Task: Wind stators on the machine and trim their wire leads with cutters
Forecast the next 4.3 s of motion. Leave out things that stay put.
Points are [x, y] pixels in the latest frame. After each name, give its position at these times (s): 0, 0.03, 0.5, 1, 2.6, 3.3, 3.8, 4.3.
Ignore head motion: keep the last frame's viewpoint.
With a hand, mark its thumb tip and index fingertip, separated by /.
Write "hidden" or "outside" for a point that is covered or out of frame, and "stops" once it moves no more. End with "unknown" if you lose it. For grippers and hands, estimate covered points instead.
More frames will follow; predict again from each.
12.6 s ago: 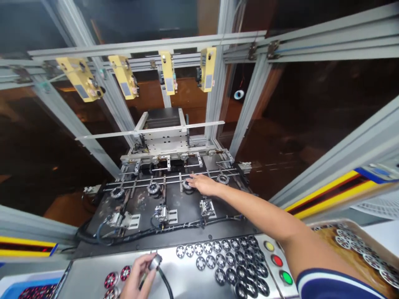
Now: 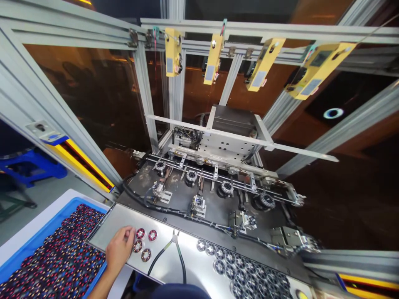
left hand: [134, 229]/[131, 229] [134, 229]/[131, 229] [134, 229]/[131, 229] [129, 231]/[127, 228] [132, 230]/[131, 230] [132, 230]/[130, 230] [132, 230]/[130, 231] [123, 233]/[123, 231]

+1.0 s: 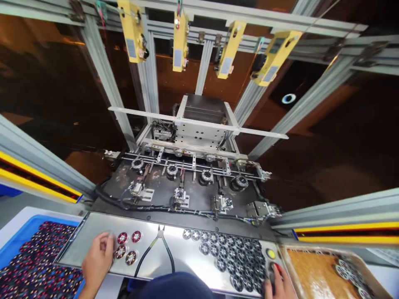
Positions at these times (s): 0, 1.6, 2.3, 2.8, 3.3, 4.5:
left hand: [110, 236]/[108, 235] [112, 235]/[112, 236] [113, 235]/[111, 236] [113, 235]/[111, 236] [101, 241]/[102, 239] [138, 173]/[141, 163]

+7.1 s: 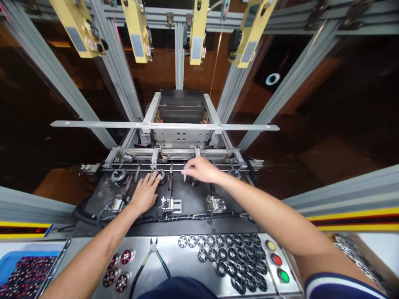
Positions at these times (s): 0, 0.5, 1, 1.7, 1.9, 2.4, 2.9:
left hand: [155, 192]/[162, 177] [180, 187]/[179, 179] [199, 192]/[201, 179] [201, 194]/[203, 181] [217, 190]/[217, 182] [234, 193]/[240, 183] [233, 192]/[239, 182]
right hand: [183, 169]/[185, 169] [201, 179]/[202, 178] [198, 172]/[199, 171] [205, 172]/[206, 170] [235, 174]/[236, 173] [238, 174]/[239, 172] [241, 167]/[243, 166]

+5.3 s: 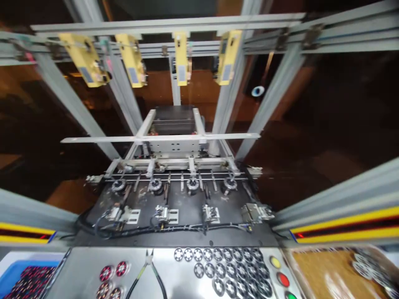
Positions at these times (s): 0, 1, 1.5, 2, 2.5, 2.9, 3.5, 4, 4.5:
copper-wound stator: [104, 292] [104, 292] outside outside outside outside outside outside outside

